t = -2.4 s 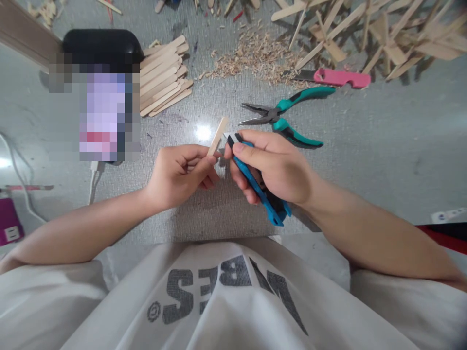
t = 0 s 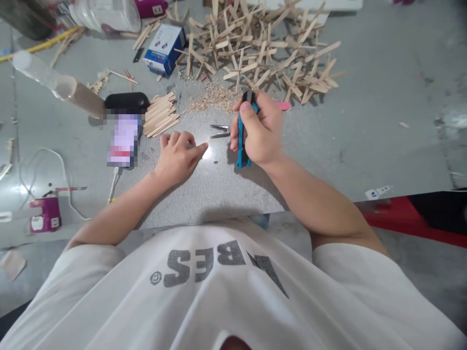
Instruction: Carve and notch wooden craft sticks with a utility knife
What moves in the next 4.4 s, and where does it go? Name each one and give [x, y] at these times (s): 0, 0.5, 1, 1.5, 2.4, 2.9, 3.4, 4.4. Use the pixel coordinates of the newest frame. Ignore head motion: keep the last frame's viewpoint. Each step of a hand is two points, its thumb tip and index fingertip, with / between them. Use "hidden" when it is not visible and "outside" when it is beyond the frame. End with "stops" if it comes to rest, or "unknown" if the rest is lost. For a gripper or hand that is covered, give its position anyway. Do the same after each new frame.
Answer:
blue and black utility knife: [243, 134] [241, 137] [233, 157] [233, 171] [233, 170] [254, 185] [251, 182] [216, 181]
flat wooden craft stick: hidden hidden [208, 161] [211, 163] [212, 163] [212, 161] [211, 161] [194, 149]
left hand: [202, 154]/[207, 150] [208, 175]/[200, 160] [201, 194]/[215, 167] [203, 197]/[216, 173] [206, 196]/[217, 172] [206, 195]/[215, 173] [205, 190]/[214, 173] [192, 163]/[190, 176]
right hand: [239, 95]/[234, 112] [224, 107]/[222, 119] [214, 146]/[221, 152] [215, 163]/[221, 171] [217, 163]/[223, 172] [225, 176]/[221, 177] [214, 166]/[218, 173] [196, 163]/[201, 171]

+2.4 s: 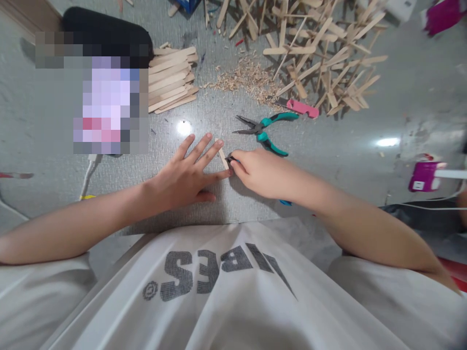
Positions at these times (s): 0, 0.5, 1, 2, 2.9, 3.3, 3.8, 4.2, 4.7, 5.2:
blue and black utility knife: [252, 175] [279, 200] [272, 194] [239, 190] [239, 186] [241, 177] [237, 162] [260, 167] [242, 179] [240, 177]
flat wooden craft stick: [223, 159] [224, 158] [222, 157] [215, 143] [215, 138] [211, 142] [218, 167] [220, 163] stops
left hand: [210, 196]/[229, 172] [210, 194]/[225, 173] [211, 189]/[225, 172] [211, 162]/[205, 178] [225, 158]/[210, 170] [210, 159]/[200, 140] [204, 158]/[205, 152] [208, 185]/[218, 167] [212, 193]/[214, 171] [212, 192]/[215, 169]
right hand: [233, 163]/[237, 175] [239, 178]/[241, 184] [228, 165]/[233, 175] [215, 163]/[223, 176] [212, 160]/[217, 172] [216, 151]/[221, 159] [216, 160]/[231, 165] [238, 156]/[253, 166] [227, 169]/[233, 178] [227, 166]/[227, 175]

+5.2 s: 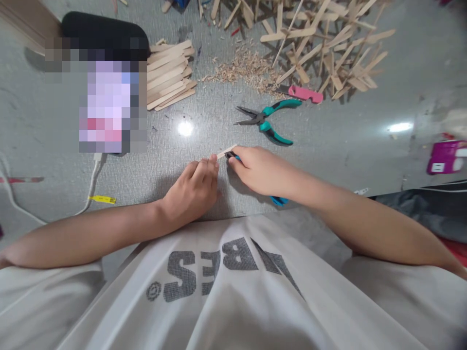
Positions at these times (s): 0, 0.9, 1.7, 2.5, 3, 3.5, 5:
blue and black utility knife: [244, 169] [280, 188] [241, 158] [243, 169] [248, 175] [243, 167] [241, 161]
flat wooden craft stick: [224, 153] [221, 155] [214, 147] [219, 148] [226, 144] [227, 141] [212, 158]
left hand: [217, 186]/[218, 163] [212, 184]/[220, 163] [212, 156]/[205, 156] [211, 148]/[211, 162] [218, 142]/[211, 160] [221, 142]/[216, 158] [208, 159]/[208, 169]
right hand: [230, 159]/[231, 168] [235, 165]/[236, 175] [227, 150]/[226, 158] [220, 159]/[218, 169] [219, 156]/[219, 166] [221, 155]/[216, 163] [224, 159]/[231, 168]

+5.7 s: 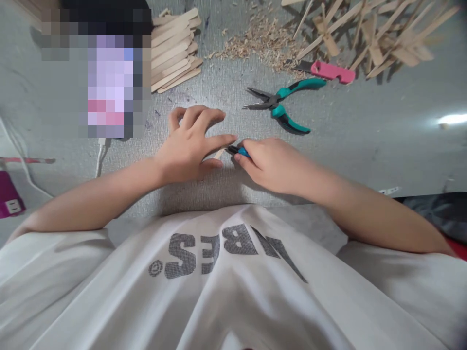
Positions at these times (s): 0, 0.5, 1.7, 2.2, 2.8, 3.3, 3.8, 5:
blue and black utility knife: [242, 152] [238, 151] [238, 151] [236, 151] [233, 148] [234, 146] [240, 139] [262, 144]
right hand: [237, 156]/[241, 161] [235, 156]/[241, 157] [235, 156]/[240, 155] [236, 156]/[241, 154] [241, 156]/[237, 150] [235, 153]/[241, 155] [227, 146]/[246, 137] [236, 135]/[246, 140]

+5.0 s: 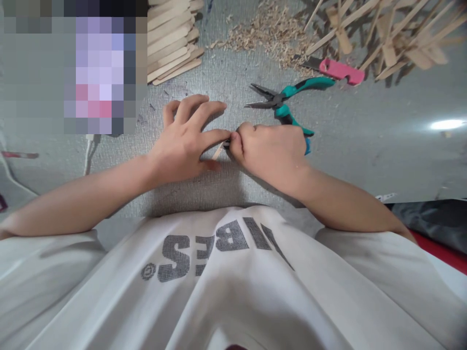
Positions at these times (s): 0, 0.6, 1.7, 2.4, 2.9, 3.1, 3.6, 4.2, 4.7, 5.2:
blue and black utility knife: [263, 145] [262, 144] [261, 144] [261, 143] [262, 142] [261, 142] [258, 141] [242, 141] [239, 141] [238, 141]
left hand: [218, 161]/[228, 138] [217, 161]/[225, 137] [218, 160]/[228, 137] [216, 159]/[228, 140] [217, 160]/[230, 138] [217, 160]/[230, 138] [220, 161]/[228, 133] [224, 162]/[227, 129] stops
right hand: [235, 135]/[245, 140] [236, 135]/[245, 141] [234, 135]/[246, 143] [231, 136]/[245, 142] [234, 134]/[245, 143] [234, 135]/[245, 142] [234, 137]/[246, 141] [241, 146]/[245, 139] stops

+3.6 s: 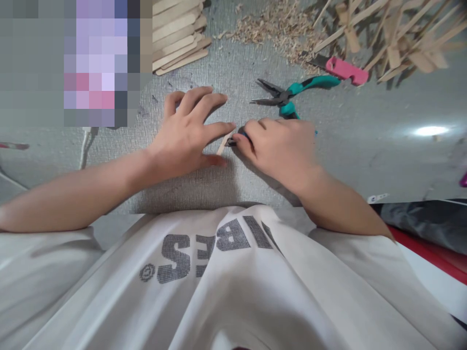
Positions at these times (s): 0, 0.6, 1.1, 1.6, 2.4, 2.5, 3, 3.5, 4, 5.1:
blue and black utility knife: [263, 139] [246, 138] [242, 139] [242, 138] [237, 137] [236, 137] [234, 134] [238, 142] stops
right hand: [238, 134]/[249, 138] [245, 143]/[248, 136] [243, 142]/[244, 137] [243, 142]/[242, 136] [249, 140]/[248, 136] [252, 139]/[247, 136] [250, 141]/[245, 138] [240, 146]/[245, 147] [233, 148]/[243, 150] [236, 146]/[244, 144]

